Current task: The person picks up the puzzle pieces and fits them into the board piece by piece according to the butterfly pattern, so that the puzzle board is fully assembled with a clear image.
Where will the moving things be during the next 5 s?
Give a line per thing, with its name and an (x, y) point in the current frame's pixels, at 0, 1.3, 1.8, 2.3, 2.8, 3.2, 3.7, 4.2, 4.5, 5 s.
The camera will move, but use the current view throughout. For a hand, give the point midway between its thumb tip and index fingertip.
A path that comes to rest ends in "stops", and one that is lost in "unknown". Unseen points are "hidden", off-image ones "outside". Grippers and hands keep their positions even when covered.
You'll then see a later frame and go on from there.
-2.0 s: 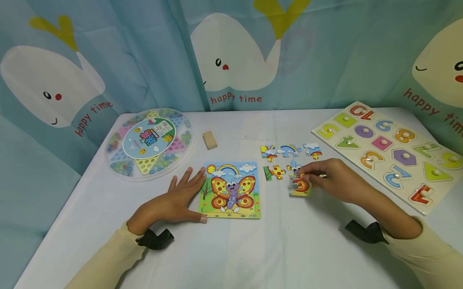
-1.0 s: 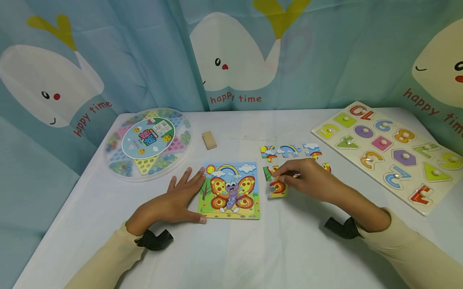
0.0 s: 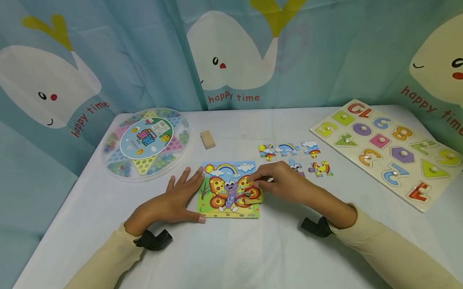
puzzle piece with red-orange lower wing and grass: (251, 195) (243, 201) stops
right hand: (260, 184) (249, 196) (249, 199) (248, 199) (251, 199) (251, 200) (254, 190) (264, 180) (270, 176) (278, 171)

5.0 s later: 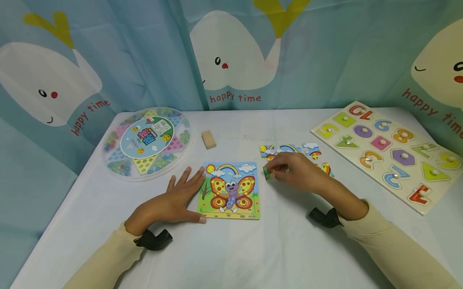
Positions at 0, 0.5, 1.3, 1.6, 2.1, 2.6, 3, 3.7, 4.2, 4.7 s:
puzzle piece with green tree and yellow spotted wing: (270, 173) (273, 172) (274, 172) (274, 172) (273, 174) (273, 173) (272, 172) (254, 172) (245, 175) (238, 179)
right hand: (280, 172) (283, 168) (281, 172) (281, 173) (281, 172) (282, 171) (281, 170) (264, 169) (254, 172) (245, 175)

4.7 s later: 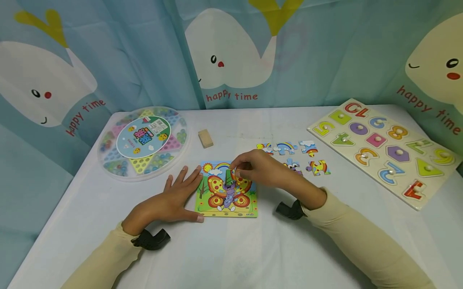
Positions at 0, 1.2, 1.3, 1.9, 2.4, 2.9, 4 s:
puzzle piece with green tree and yellow spotted wing: (235, 177) (210, 185) stops
right hand: (242, 173) (220, 180) (220, 180) stops

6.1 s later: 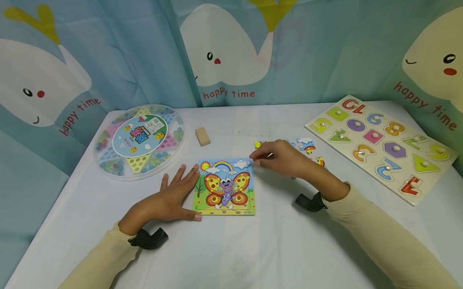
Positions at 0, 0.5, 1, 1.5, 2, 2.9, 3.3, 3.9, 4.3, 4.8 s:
puzzle piece with purple butterfly face: (290, 167) (290, 167) (290, 167) (290, 167) (290, 167) (291, 167) (289, 168) (287, 166) (282, 163) (274, 163)
right hand: (263, 161) (282, 160) (297, 159) (299, 161) (296, 162) (296, 162) (296, 160) (297, 158) (293, 155) (286, 154)

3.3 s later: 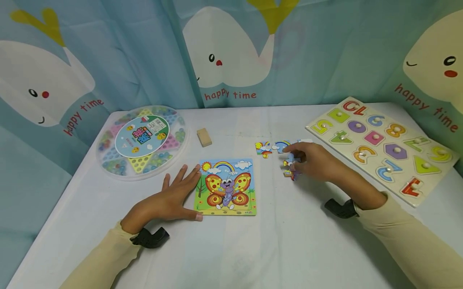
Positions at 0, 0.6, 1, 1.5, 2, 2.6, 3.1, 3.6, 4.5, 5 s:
puzzle piece with purple butterfly face: (290, 168) (287, 166) (283, 164) (275, 163) (267, 163) (256, 163) (247, 166) (237, 170) (226, 183) (226, 184)
right hand: (297, 161) (297, 158) (294, 156) (287, 155) (279, 154) (266, 154) (257, 158) (245, 160) (231, 176) (231, 177)

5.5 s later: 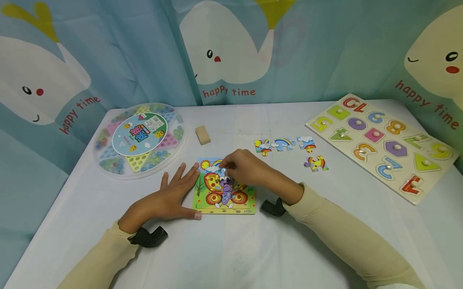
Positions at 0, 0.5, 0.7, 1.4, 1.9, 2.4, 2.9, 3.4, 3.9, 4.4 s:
right hand: (231, 171) (231, 172) (231, 174) (229, 181) (229, 182) (231, 177) (246, 165) (265, 159) (283, 152) (301, 152)

